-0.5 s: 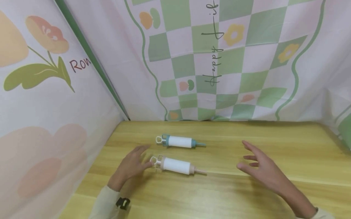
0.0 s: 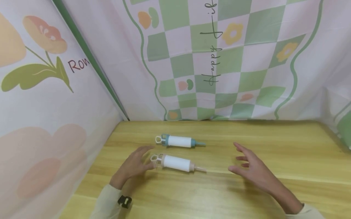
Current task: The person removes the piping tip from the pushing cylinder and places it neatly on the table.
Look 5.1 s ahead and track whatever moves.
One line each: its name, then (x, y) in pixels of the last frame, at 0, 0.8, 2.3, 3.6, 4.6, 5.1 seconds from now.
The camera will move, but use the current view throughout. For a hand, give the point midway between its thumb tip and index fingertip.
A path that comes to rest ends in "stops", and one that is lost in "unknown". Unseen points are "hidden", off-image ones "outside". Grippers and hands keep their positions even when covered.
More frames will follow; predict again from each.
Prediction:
left hand: (163, 156) (162, 154) (170, 156) (173, 158) stops
right hand: (239, 154) (225, 159) (212, 162) (205, 163) (201, 164) (200, 165)

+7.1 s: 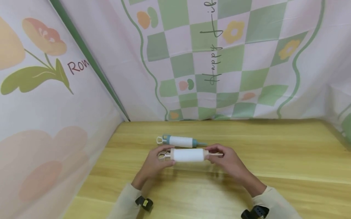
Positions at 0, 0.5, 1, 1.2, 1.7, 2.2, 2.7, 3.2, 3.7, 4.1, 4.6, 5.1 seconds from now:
white piping cylinder with pink plunger: (188, 156) (195, 153) (201, 152) (202, 152) (203, 155) (202, 155) (203, 155) (201, 155) stops
pink piping tip: (210, 155) (217, 153) (224, 152) (224, 153) (225, 155) (224, 155) (224, 155) (223, 155) (224, 154) (223, 155) stops
left hand: (182, 155) (188, 153) (193, 151) (194, 151) (195, 154) (195, 154) (195, 154) (194, 154) stops
right hand: (212, 152) (221, 151) (229, 150) (231, 146) (231, 148) (229, 152) stops

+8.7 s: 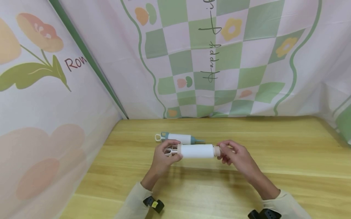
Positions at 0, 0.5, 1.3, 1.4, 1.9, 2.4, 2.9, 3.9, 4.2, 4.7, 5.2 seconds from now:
white piping cylinder with pink plunger: (196, 151) (197, 152) (195, 151) (195, 151) (196, 151) (197, 151) (194, 152) (189, 152) (189, 152) (179, 152) (173, 152)
left hand: (188, 150) (189, 150) (188, 149) (188, 149) (188, 150) (188, 150) (187, 151) (182, 151) (181, 151) (173, 151) (168, 151)

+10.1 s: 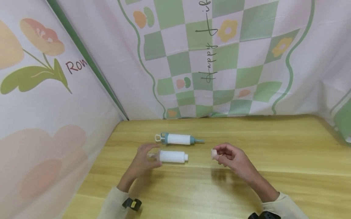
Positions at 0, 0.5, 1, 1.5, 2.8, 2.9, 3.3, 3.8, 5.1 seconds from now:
left hand: (168, 155) (173, 155) (183, 160) (190, 160) (211, 157) (212, 156) (214, 156) (215, 156) (213, 152)

